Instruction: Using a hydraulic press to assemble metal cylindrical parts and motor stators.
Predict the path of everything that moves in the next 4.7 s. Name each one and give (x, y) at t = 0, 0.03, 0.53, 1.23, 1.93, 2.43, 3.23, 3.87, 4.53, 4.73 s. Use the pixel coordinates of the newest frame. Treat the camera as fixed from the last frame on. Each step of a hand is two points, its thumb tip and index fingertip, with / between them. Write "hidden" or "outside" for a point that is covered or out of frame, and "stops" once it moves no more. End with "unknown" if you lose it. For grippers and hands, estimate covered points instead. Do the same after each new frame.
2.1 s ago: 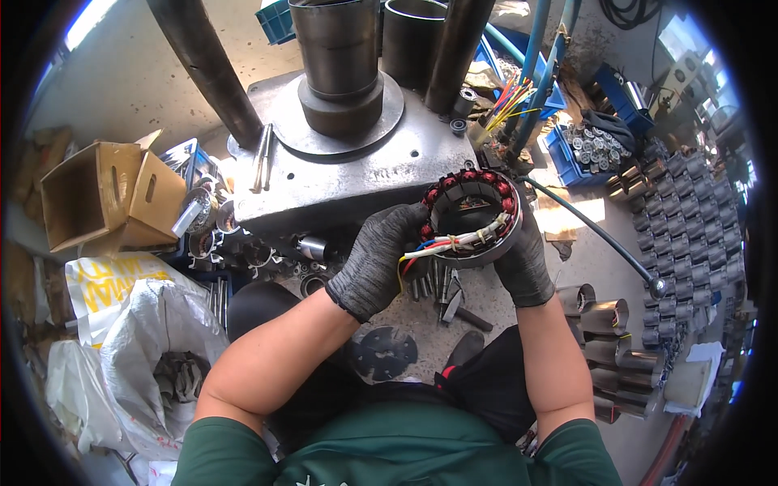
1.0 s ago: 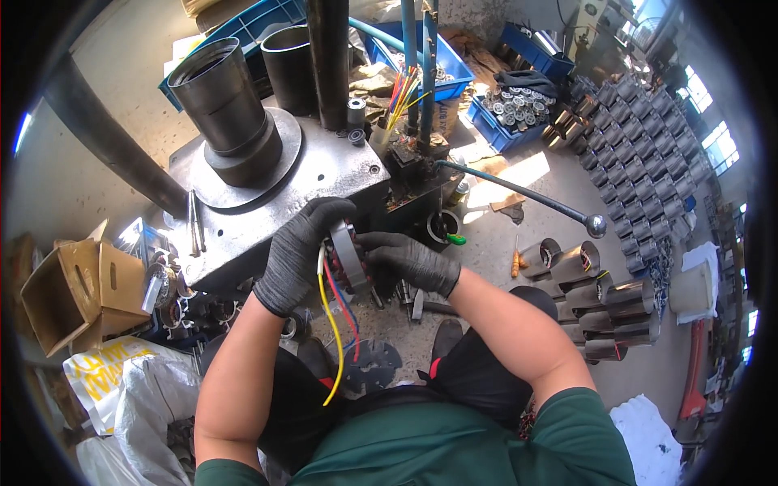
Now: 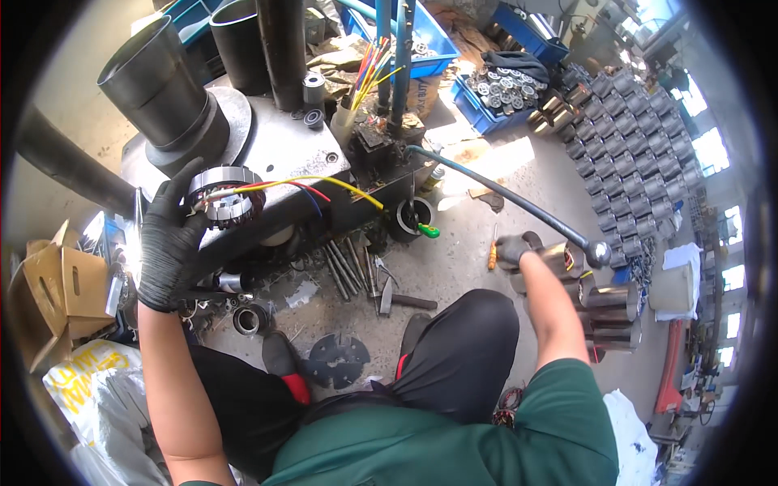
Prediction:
motor stator with colored wires: (226, 197) (219, 198) (226, 192) (259, 176) (253, 167) (253, 166) (257, 170) (261, 167) (258, 167) (253, 170)
orange-handled hand tool: (492, 254) (492, 254) (479, 249) (339, 268) (150, 225) (151, 218) (150, 231) (165, 222) (184, 212) (165, 224)
left hand: (201, 214)/(199, 160) (198, 217)/(194, 163) (219, 223)/(190, 161) (246, 208)/(223, 172) (250, 198)/(224, 169) (251, 199)/(225, 172) (253, 199)/(225, 167) (263, 204)/(228, 169) (252, 200)/(228, 169) (253, 202)/(224, 167)
right hand: (493, 247)/(493, 245) (488, 253)/(489, 251) (469, 268)/(466, 261) (413, 233)/(407, 203) (240, 131)/(234, 136) (247, 116)/(228, 141) (252, 143)/(238, 156) unknown

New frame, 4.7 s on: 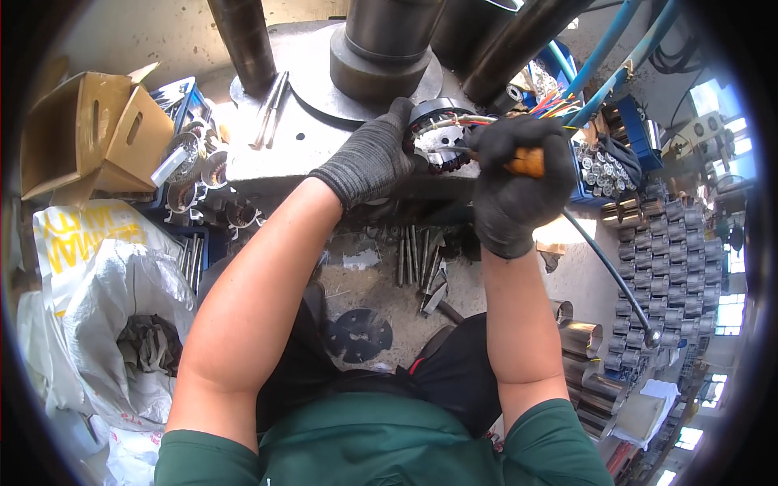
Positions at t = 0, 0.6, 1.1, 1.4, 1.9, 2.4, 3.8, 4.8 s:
motor stator with colored wires: (441, 135) (448, 134) (442, 136) (445, 137) (441, 135) (450, 139) (554, 221) (499, 223)
orange-handled hand tool: (517, 160) (539, 167) (518, 159) (531, 165) (519, 176) (501, 212) hidden hidden
left hand: (428, 163)/(408, 113) (428, 158)/(413, 115) (428, 158)/(412, 111) (440, 170)/(412, 118) (427, 163)/(407, 122) (432, 171)/(419, 121) (484, 245)/(485, 251) (484, 254)/(489, 226)
right hand: (559, 144)/(522, 133) (585, 155)/(548, 146) (542, 132)/(516, 135) (562, 140)/(539, 140) (557, 160)/(524, 152) (475, 221)/(480, 217) (588, 254)/(547, 193) (510, 266)/(484, 221)

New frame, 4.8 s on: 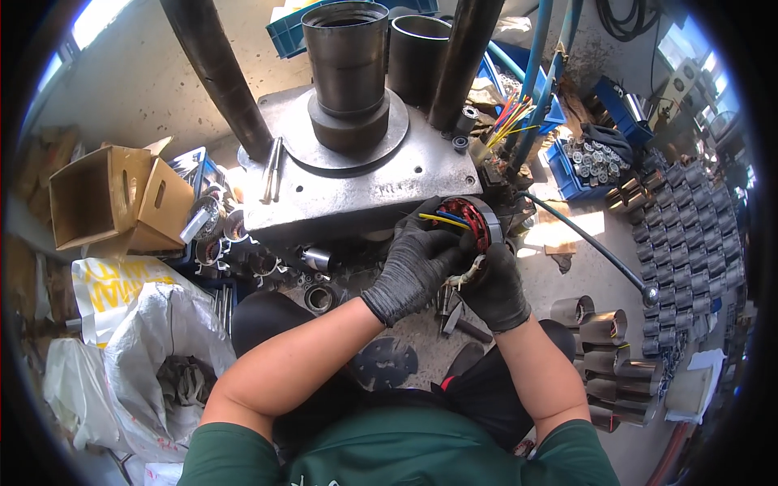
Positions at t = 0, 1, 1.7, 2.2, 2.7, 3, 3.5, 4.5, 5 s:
motor stator with colored wires: (468, 227) (463, 228) (473, 223) outside outside outside outside outside (367, 2)
left hand: (462, 257)/(463, 233) (454, 266)/(451, 220) (440, 240)/(432, 181) (356, 18)/(341, 13) (341, 28)/(326, 22) (345, 33)/(335, 26) (343, 33)/(331, 27) (337, 37)/(331, 29) (378, 26)/outside
right hand: (481, 261)/(457, 229) (464, 270)/(494, 187) (450, 257)/(503, 188) (448, 230)/(448, 216) (429, 254)/(427, 232) (426, 256)/(423, 235) (420, 276)/(415, 257) (425, 293)/(416, 269) (450, 288)/(441, 263)

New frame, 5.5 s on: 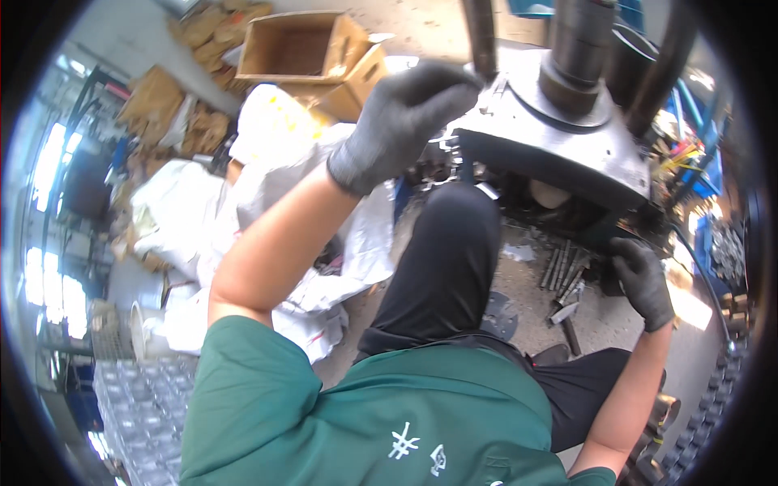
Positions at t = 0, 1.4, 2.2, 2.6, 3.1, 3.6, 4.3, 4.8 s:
purple and grey patterned wrapping cloth: hidden (278, 326) (262, 331) (182, 319) (513, 102) (606, 274) (604, 282) (610, 287)
left hand: (471, 95)/(473, 89) (287, 335)/(292, 335) (265, 341)/(273, 340) (190, 336)/(177, 335) (417, 139)/(421, 96) (575, 239)/(586, 230) (592, 258)/(606, 260) (595, 287)/(593, 285)
right hand: (620, 262)/(618, 244) (647, 272)/(644, 266) (624, 270)/(621, 264) (534, 247)/(525, 232) (628, 248)/(608, 209) (608, 283)/(605, 261) (597, 278)/(606, 259) (599, 285)/(610, 261)

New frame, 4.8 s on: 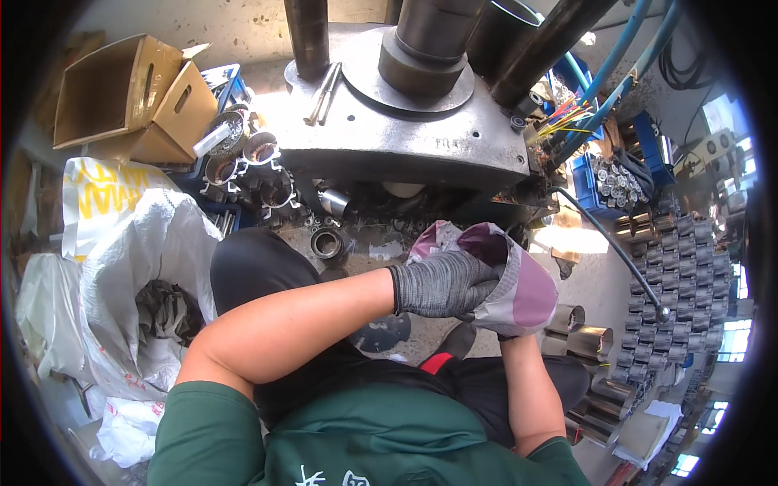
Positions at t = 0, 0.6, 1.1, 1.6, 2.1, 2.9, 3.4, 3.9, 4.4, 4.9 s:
purple and grey patterned wrapping cloth: (504, 279) (510, 274) (489, 230) (519, 281) (518, 238) (418, 294) (404, 307) (423, 277) (478, 226) (427, 210)
thin steel cylinder sleeve: (492, 258) (514, 254) (522, 266) (481, 289) (552, 262) (419, 294) (406, 309) (438, 320) stops
thin steel cylinder sleeve: hidden hidden hidden hidden (469, 226) hidden hidden hidden (410, 284) (410, 284)
left hand: (490, 295)/(487, 288) (471, 243)/(462, 228) (458, 210)/(454, 210) (454, 192)/(468, 208) (479, 269)/(489, 257) (433, 235)/(422, 228) (418, 233)/(408, 227) (427, 244)/(419, 218) (471, 224)/(468, 174) (445, 197)/(426, 179)
right hand: (490, 275)/(496, 247) (490, 270)/(512, 234) (497, 274)/(517, 241) (486, 280)/(492, 251) (532, 272)/(552, 238) (426, 301)/(430, 293) (422, 302)/(430, 297) (440, 265)/(445, 265) (516, 226)/(528, 188) (444, 314)/(446, 288)

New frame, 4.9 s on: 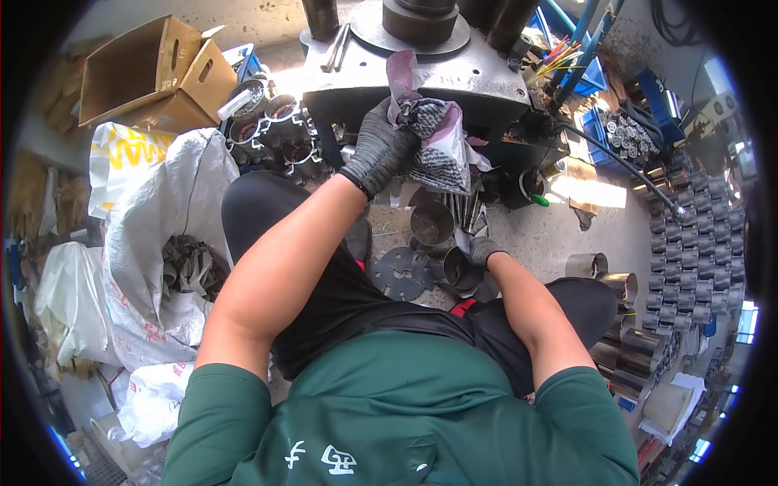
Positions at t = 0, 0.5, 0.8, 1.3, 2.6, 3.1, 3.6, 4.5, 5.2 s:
purple and grey patterned wrapping cloth: (432, 131) (464, 136) (470, 137) (468, 229) (495, 241) (355, 109) (182, 261) hidden hidden
thin steel cylinder sleeve: (461, 271) (461, 271) (461, 271) (461, 271) (461, 271) (461, 271) (461, 271) (445, 268) (464, 245)
left hand: (445, 114)/(428, 106) (454, 131)/(450, 110) (468, 133)/(459, 116) (467, 232)/(475, 197) (475, 253)/(489, 230) (326, 116)/(346, 77) (188, 256)/(179, 243) (154, 286)/(160, 281) (215, 236)/(209, 198)
right hand: (464, 263)/(464, 239) (476, 267)/(478, 258) (486, 269)/(485, 263) (519, 237)/(515, 225) (484, 245)/(474, 230) (540, 171)/(524, 151) (476, 180)/(470, 147) (469, 269)/(475, 252) (474, 237)/(477, 235)

